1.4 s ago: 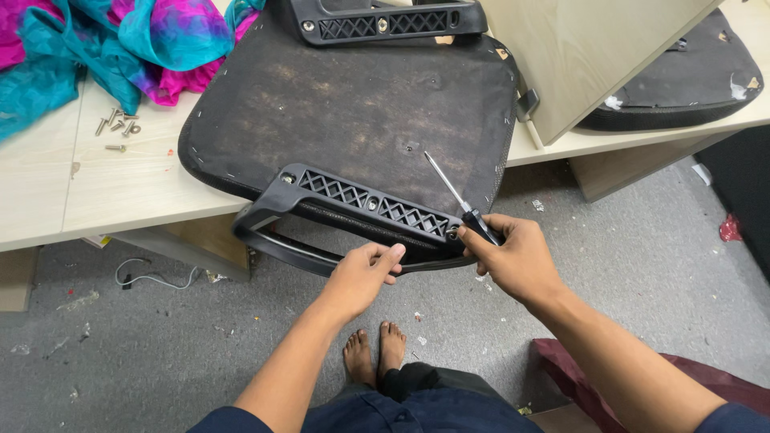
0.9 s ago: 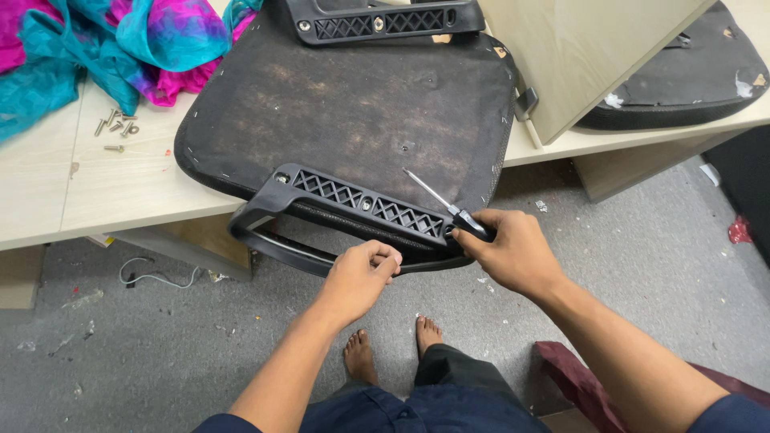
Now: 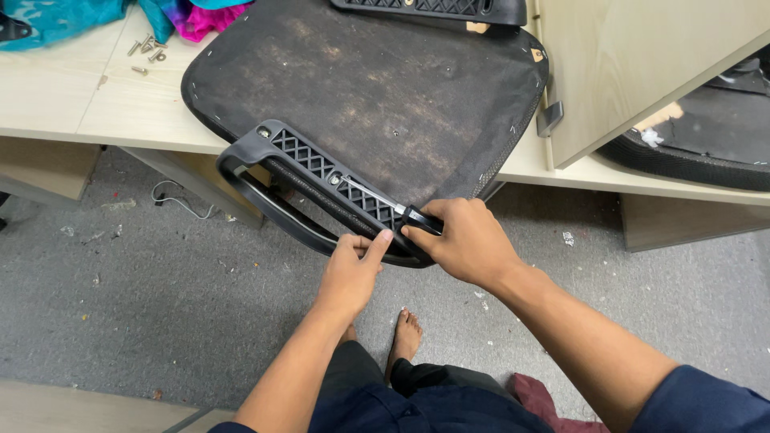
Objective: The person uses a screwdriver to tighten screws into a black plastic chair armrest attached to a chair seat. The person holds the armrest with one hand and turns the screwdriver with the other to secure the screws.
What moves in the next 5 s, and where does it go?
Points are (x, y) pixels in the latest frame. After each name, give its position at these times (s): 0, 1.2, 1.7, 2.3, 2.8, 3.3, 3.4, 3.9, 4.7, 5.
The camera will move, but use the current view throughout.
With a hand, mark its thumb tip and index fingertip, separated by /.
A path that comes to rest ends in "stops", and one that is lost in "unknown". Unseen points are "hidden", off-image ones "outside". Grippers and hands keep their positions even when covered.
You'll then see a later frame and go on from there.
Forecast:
black-handled screwdriver: (405, 213) (412, 191) (422, 170) (417, 188) (413, 196) (399, 192) stops
silver screw: hidden (405, 235) (405, 231) (374, 235) (376, 238) (377, 245) (376, 244) (379, 246) (395, 249) (386, 246)
left hand: (389, 233)/(375, 248) (393, 232)/(392, 249) (396, 232)/(396, 252) (399, 232)/(395, 253) (397, 233)/(388, 250) (395, 237)/(393, 249) (394, 236)/(390, 249) (391, 237)/(383, 251) (390, 238)/(379, 256) (392, 237)/(385, 257)
right hand: (408, 231)/(422, 228) (430, 218)/(431, 206) (425, 163)/(451, 108) (419, 163)/(448, 82) (413, 172)/(436, 96) (397, 171)/(392, 104) (401, 172)/(394, 105) (406, 189)/(387, 119) (390, 176)/(380, 119) (404, 178)/(381, 116)

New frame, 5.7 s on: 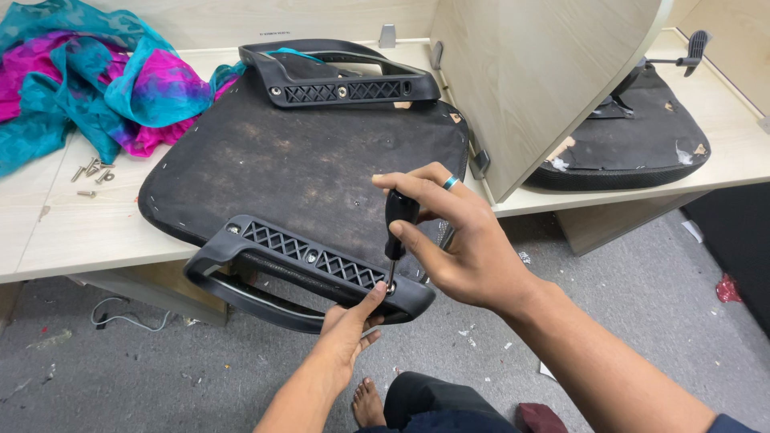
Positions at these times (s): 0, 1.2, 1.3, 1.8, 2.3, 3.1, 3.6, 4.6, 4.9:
black-handled screwdriver: (396, 242) (398, 254) (406, 253) (420, 258) (420, 256) (410, 253) (404, 253) (419, 262) (410, 260)
silver screw: (391, 287) (400, 294) (410, 296) (419, 299) (422, 299) (416, 300) (407, 300) (429, 302) (419, 302)
left hand: (383, 288)/(377, 304) (382, 290)/(374, 305) (380, 289)/(373, 305) (378, 289)/(376, 303) (377, 287)/(375, 307) (364, 281)/(344, 306) (357, 284)/(312, 284) (400, 300)/(390, 286) (394, 302)/(397, 289)
right hand: (396, 232)/(375, 179) (386, 241)/(367, 200) (404, 240)/(378, 190) (422, 242)/(390, 196) (427, 237)/(391, 188) (403, 232)/(367, 184) (392, 227)/(365, 188) (404, 250)/(370, 203) (386, 249)/(365, 211)

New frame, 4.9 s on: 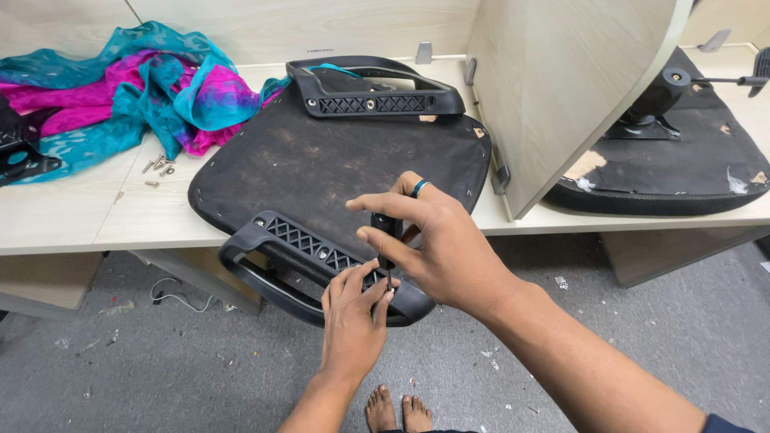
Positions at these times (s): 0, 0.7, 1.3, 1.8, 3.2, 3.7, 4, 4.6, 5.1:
black-handled screwdriver: (386, 250) (393, 257) (386, 255) (390, 260) (392, 256) (398, 257) (397, 259) (402, 252) (390, 255)
silver screw: (391, 290) (392, 293) (386, 294) (384, 301) (381, 301) (380, 302) (380, 305) (385, 298) (386, 299)
left hand: (390, 297)/(395, 285) (397, 306)/(385, 280) (396, 305)/(385, 275) (402, 309)/(375, 263) (398, 314)/(378, 262) (395, 311)/(375, 259) (391, 313)/(376, 258) (387, 319)/(380, 259) (388, 319)/(382, 259)
right hand: (364, 238)/(350, 203) (386, 237)/(361, 187) (371, 242)/(353, 196) (382, 234)/(361, 174) (391, 242)/(373, 187) (408, 243)/(393, 185) (399, 243)/(379, 187) (401, 236)/(399, 209) (376, 236)/(371, 209)

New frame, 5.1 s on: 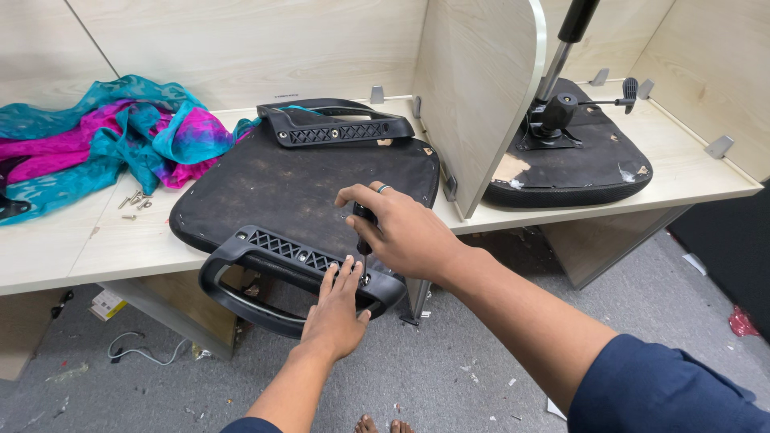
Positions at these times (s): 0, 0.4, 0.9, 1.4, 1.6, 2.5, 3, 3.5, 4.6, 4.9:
black-handled screwdriver: (365, 241) (365, 242) (369, 239) (364, 242) (367, 242) (363, 237) (367, 239) (369, 238) (380, 239) (378, 238)
left hand: (366, 316)/(356, 264) (364, 318)/(356, 264) (369, 316)/(355, 264) (368, 314)/(355, 263) (369, 310)/(356, 263) stops
right hand: (351, 223)/(345, 205) (352, 223)/(350, 204) (363, 219)/(355, 204) (353, 226)/(344, 170) (353, 227)/(341, 187) (356, 216)/(351, 203) (358, 220)/(366, 214) (367, 223)/(367, 203) (380, 227)/(395, 217) (375, 227)/(381, 204)

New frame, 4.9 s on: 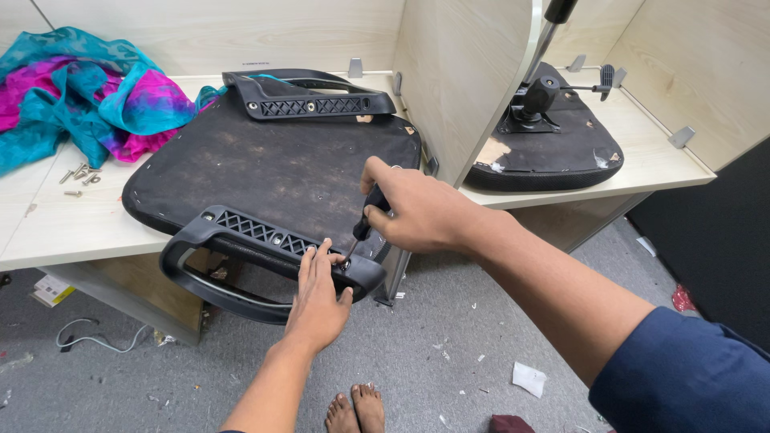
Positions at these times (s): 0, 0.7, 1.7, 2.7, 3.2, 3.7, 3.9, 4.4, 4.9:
black-handled screwdriver: (365, 225) (355, 228) (361, 228) (362, 231) (363, 231) (357, 231) (358, 230) (350, 231) (357, 230)
left hand: (348, 294)/(340, 259) (348, 297)/(341, 260) (350, 298)/(340, 256) (349, 305)/(343, 260) (341, 303)/(334, 250) (343, 303)/(332, 243) (345, 301)/(334, 246) (341, 303)/(339, 260) (340, 299)/(339, 260)
right hand: (362, 213)/(367, 189) (353, 213)/(361, 183) (363, 212)/(379, 202) (358, 217)/(367, 196) (362, 217)/(380, 206) (351, 211)/(366, 193) (356, 214)/(372, 196) (351, 214)/(363, 202) (354, 209)/(371, 194)

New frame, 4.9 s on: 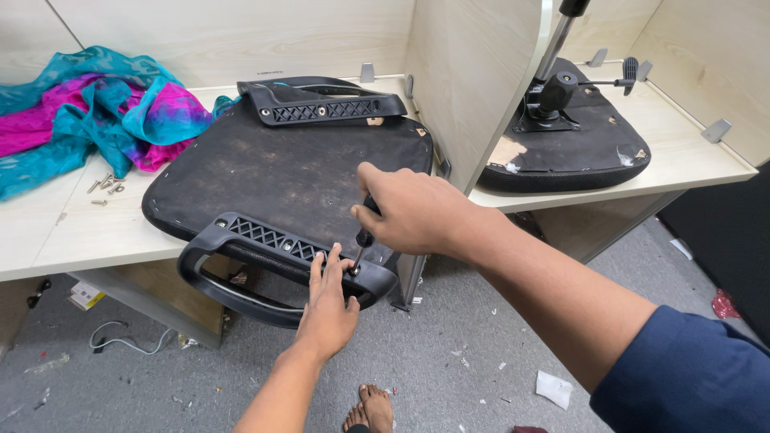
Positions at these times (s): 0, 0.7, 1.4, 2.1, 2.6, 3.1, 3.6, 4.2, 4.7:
right hand: (363, 213)/(380, 198) (359, 212)/(372, 196) (358, 210)/(371, 195) (363, 220)/(368, 197) (357, 217)/(368, 199) (374, 212)/(394, 197) (365, 212)/(371, 184) (364, 213)/(383, 196) (361, 213)/(370, 182)

